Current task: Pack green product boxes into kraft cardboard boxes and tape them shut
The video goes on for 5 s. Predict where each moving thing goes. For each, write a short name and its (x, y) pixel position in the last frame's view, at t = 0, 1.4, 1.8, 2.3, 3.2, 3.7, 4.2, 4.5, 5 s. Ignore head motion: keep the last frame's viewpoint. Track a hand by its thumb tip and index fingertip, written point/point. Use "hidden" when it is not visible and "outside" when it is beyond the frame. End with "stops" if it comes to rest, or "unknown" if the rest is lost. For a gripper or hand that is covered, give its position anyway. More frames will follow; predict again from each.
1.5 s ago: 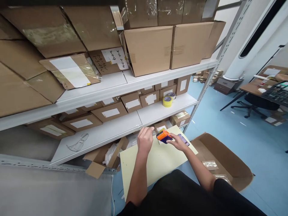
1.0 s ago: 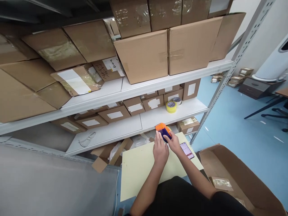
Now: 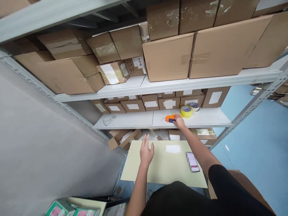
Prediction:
green product box: hidden outside outside outside outside outside (109, 175) (134, 157) (145, 152)
left hand: (152, 144)/(149, 134) outside/(69, 210) outside outside outside outside unknown
right hand: (173, 121)/(173, 120) (98, 193)/(102, 184) outside outside outside outside (111, 183)/(112, 172) (135, 164)/(136, 155) (145, 156)/(148, 153)

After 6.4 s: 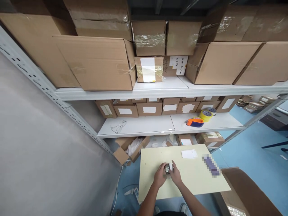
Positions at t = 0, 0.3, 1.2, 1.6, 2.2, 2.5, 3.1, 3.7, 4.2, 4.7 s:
mint green tumbler: (167, 170) (168, 169) (169, 166) (176, 162) (168, 167) (171, 163) (172, 158) (172, 159) (173, 156) (172, 153)
left hand: (166, 177)/(167, 163) (166, 177)/(167, 163) (166, 177)/(166, 163) (169, 178)/(163, 159) (173, 164)/(168, 153) (174, 161)/(164, 142) (174, 156)/(165, 138) (176, 154)/(165, 138) (176, 151)/(164, 137) (174, 147)/(166, 140)
right hand: (169, 170)/(169, 161) (173, 168)/(170, 167) (169, 166)/(172, 162) (176, 161)/(181, 158) (170, 174)/(171, 158) (169, 175)/(178, 152) (172, 171)/(180, 150) (172, 171)/(179, 150) (173, 167)/(181, 149) (171, 165)/(178, 148)

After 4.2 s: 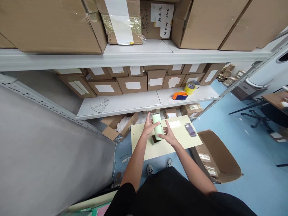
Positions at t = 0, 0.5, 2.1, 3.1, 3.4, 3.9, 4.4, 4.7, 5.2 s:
orange and blue tape dispenser: (180, 95) (180, 95) (180, 95) (180, 95) (180, 95) (180, 95) (179, 96) (182, 97) (183, 121)
green product box: (155, 139) (155, 139) (154, 139) (139, 132) (140, 132) stops
left hand: (160, 122)/(150, 112) (159, 119)/(151, 114) (153, 139)/(150, 135) (138, 131)/(134, 129) (144, 129)/(142, 124) (173, 124)/(174, 119) (171, 134)/(168, 129) (166, 138)/(163, 133) (166, 134)/(162, 131)
right hand: (158, 135)/(166, 120) (157, 134)/(163, 120) (158, 140)/(157, 138) (139, 131)/(140, 129) (152, 131)/(152, 130) (185, 114)/(184, 109) (181, 99)/(178, 94) (182, 102)/(180, 98) (184, 126)/(183, 125)

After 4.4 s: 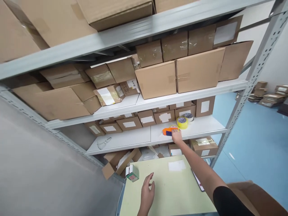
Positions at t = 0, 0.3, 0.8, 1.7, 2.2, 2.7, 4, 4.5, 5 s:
orange and blue tape dispenser: (170, 131) (168, 133) (174, 163) (190, 190) stops
left hand: (153, 181)/(153, 173) (147, 186)/(146, 178) (148, 181)/(147, 175) (141, 215)/(140, 206) outside unknown
right hand: (173, 134)/(171, 129) (171, 138)/(169, 134) (178, 171)/(177, 169) (177, 189)/(178, 181) outside outside unknown

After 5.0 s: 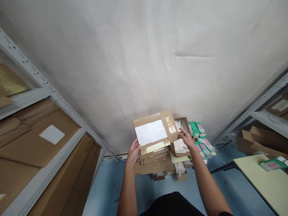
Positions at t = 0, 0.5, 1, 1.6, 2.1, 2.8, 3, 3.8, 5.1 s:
kraft cardboard box with white label: (156, 133) (214, 137) outside outside outside outside outside outside outside
left hand: (141, 144)/(140, 138) (188, 139)/(182, 130) (242, 148)/(235, 140) (277, 150)/(273, 149) (277, 169)/(273, 165) (267, 173)/(266, 172) (272, 174)/(269, 168) outside/(284, 170) outside
right hand: (180, 134)/(178, 129) (235, 151)/(230, 143) outside outside outside outside outside outside outside

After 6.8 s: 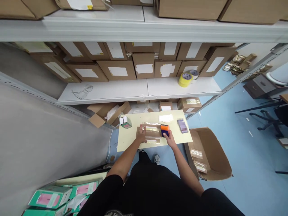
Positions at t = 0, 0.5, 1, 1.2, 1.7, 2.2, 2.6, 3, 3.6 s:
orange and blue tape dispenser: (165, 130) (156, 131) (154, 134) (153, 135) (154, 133) (154, 133) (153, 133) (155, 133) (160, 131)
right hand: (164, 133)/(165, 130) (155, 135)/(155, 132) (154, 138)/(154, 133) (153, 139)/(154, 135) (153, 136)/(153, 131) (154, 136)/(153, 132) (153, 137)/(153, 132) (155, 136)/(156, 134) (160, 132)/(164, 133)

